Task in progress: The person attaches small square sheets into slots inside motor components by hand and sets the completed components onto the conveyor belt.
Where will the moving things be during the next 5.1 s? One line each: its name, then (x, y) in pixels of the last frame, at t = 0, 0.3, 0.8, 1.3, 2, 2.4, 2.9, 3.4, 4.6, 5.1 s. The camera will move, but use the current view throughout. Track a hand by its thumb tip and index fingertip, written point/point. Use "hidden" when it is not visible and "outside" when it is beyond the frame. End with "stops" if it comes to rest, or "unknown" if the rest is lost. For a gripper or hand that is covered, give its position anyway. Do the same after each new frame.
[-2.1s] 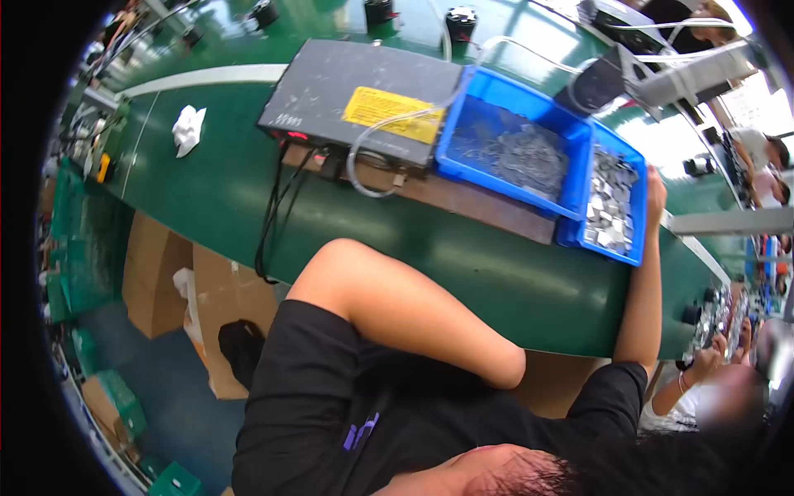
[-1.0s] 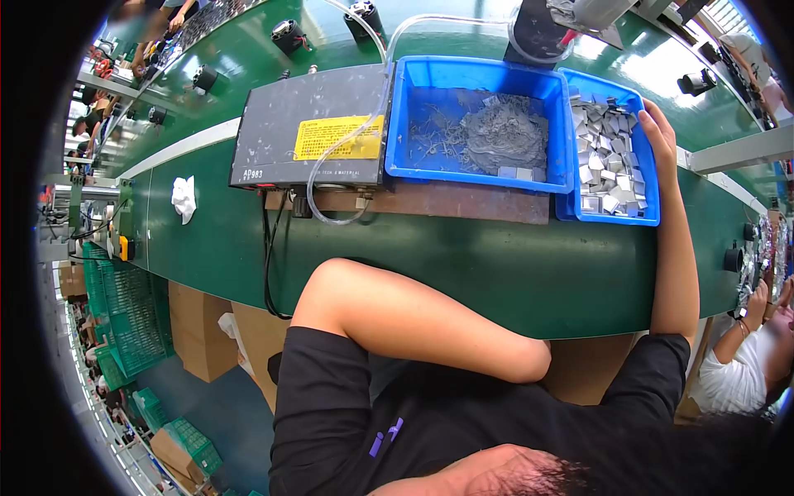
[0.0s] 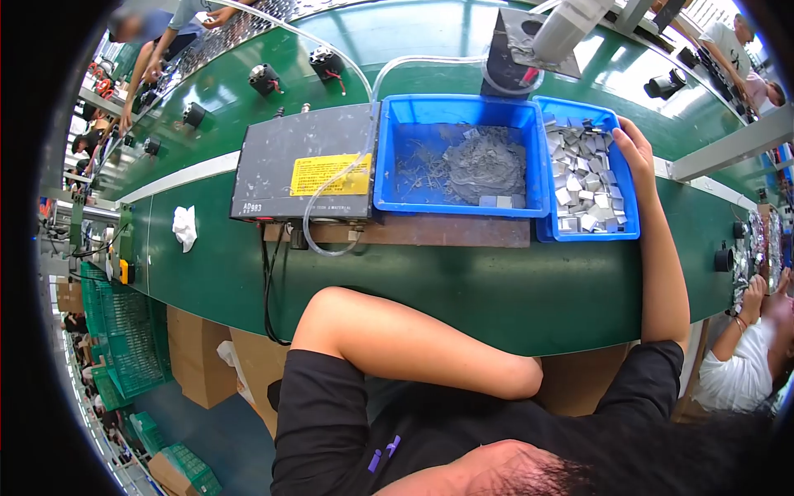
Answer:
right hand: (616, 133)/(603, 120) (616, 133)/(601, 121) (616, 132)/(602, 119) (611, 131)/(596, 118) (617, 133)/(602, 120) (614, 110)/(608, 111) (612, 49)/(614, 48) (621, 158)/(616, 152) (607, 107)/(587, 110) (615, 114)/(603, 119)

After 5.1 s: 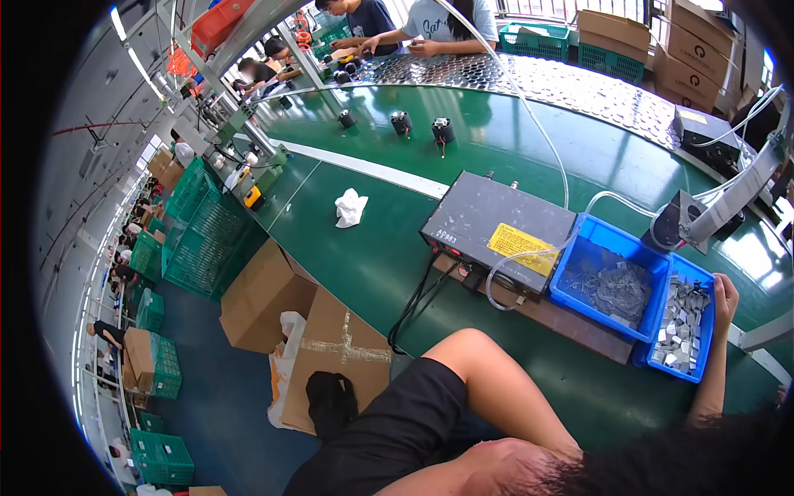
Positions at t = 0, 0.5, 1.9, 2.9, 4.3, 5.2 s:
left hand: (517, 395)/(519, 386) (516, 397)/(518, 388) (558, 450)/(561, 443) (541, 448)/(544, 441) (543, 451)/(550, 445) (545, 459)/(551, 449)

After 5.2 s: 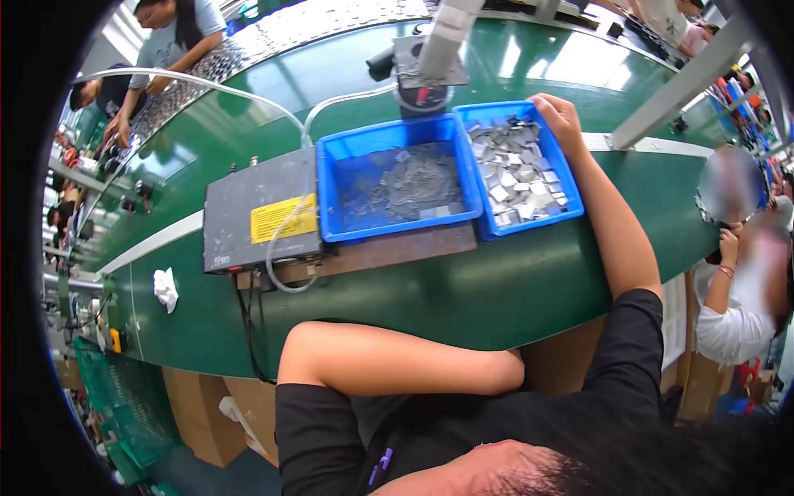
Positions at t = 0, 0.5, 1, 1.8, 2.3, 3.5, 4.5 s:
left hand: (486, 369)/(485, 356) (485, 374)/(483, 363) (483, 377)/(482, 368) (489, 379)/(486, 372) (493, 380)/(491, 375) (497, 381)/(495, 380) (505, 383)/(504, 383)

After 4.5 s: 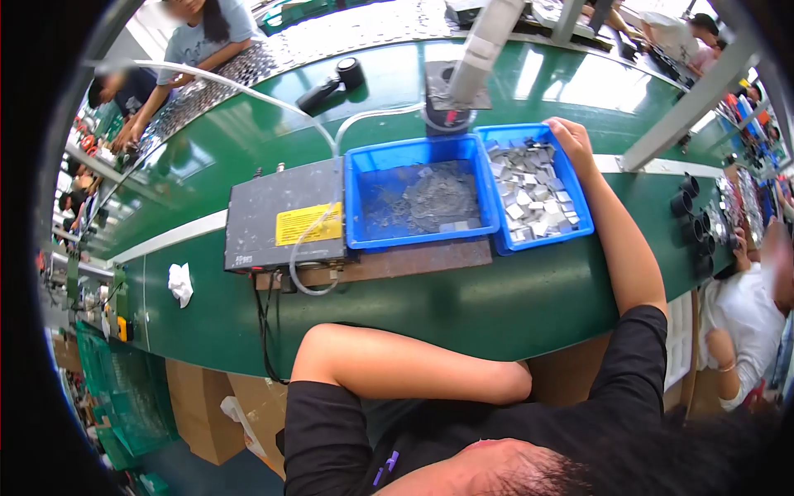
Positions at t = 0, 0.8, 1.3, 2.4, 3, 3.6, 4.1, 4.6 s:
left hand: (512, 395)/(511, 396) (627, 400)/(646, 393) (549, 480)/(557, 434) (570, 456)/(578, 449) (558, 350)/(562, 348) (560, 345)/(573, 347) (559, 344)/(591, 340) (558, 347)/(586, 341)

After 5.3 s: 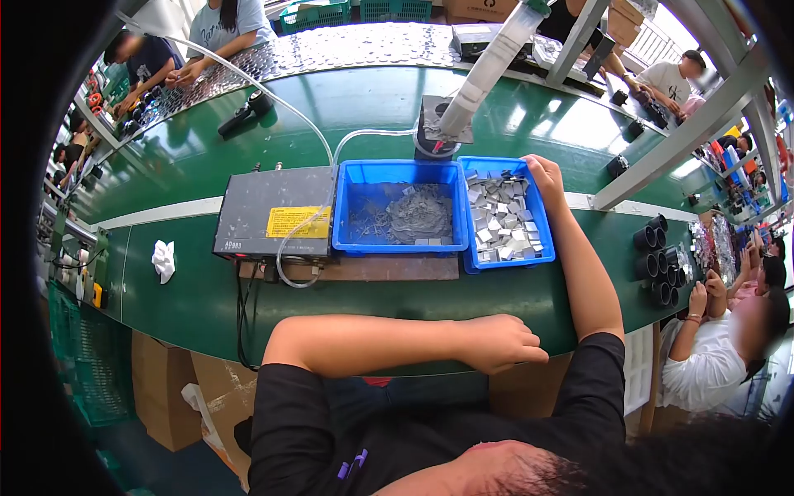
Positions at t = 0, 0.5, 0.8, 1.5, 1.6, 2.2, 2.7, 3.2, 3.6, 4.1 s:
black cylindrical motor component with red wires: (617, 166) (617, 166) (617, 166) (617, 166) (617, 166) (562, 187) (520, 204) (444, 260) (438, 224) (443, 169)
left hand: (513, 358)/(539, 357) (514, 356)/(539, 355) (513, 357)/(535, 356) (514, 358)/(531, 357) (515, 360)/(529, 358) (516, 363)/(526, 362) (474, 291)/(471, 264) (466, 270)/(458, 215) (443, 234)/(429, 194) (453, 186)/(440, 149)
right hand: (530, 162)/(517, 169) (529, 162)/(518, 171) (529, 162)/(518, 171) (530, 162)/(518, 170) (529, 163)/(519, 170) (582, 155)/(593, 147) (537, 202)/(532, 157) (456, 268)/(439, 246) (468, 227)/(456, 207) (501, 191)/(495, 164)

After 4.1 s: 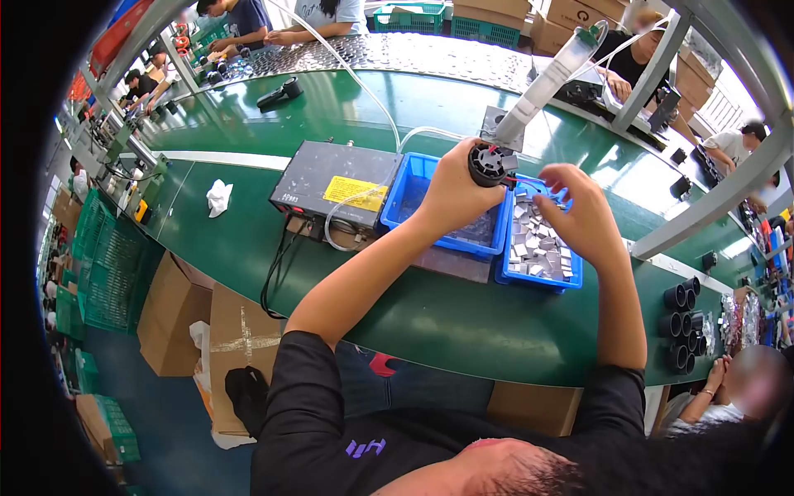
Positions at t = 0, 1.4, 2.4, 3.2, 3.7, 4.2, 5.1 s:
black cylindrical motor component with red wires: (490, 164) (464, 156) (508, 269) (505, 259) (501, 244) (483, 191) (483, 164)
small silver square sheet: hidden (531, 235) (512, 249) hidden hidden hidden hidden
left hand: (500, 191)/(495, 156) (473, 176)/(465, 140) (494, 293)/(508, 267) (499, 267)/(504, 244) (497, 265)/(500, 243) (496, 225)/(491, 206) (501, 193)/(492, 154)
right hand: (542, 205)/(541, 181) (538, 239)/(535, 233) (509, 264)/(511, 243) (506, 267)/(513, 233) (501, 250)/(510, 229) (510, 233)/(509, 201) (520, 224)/(516, 184)

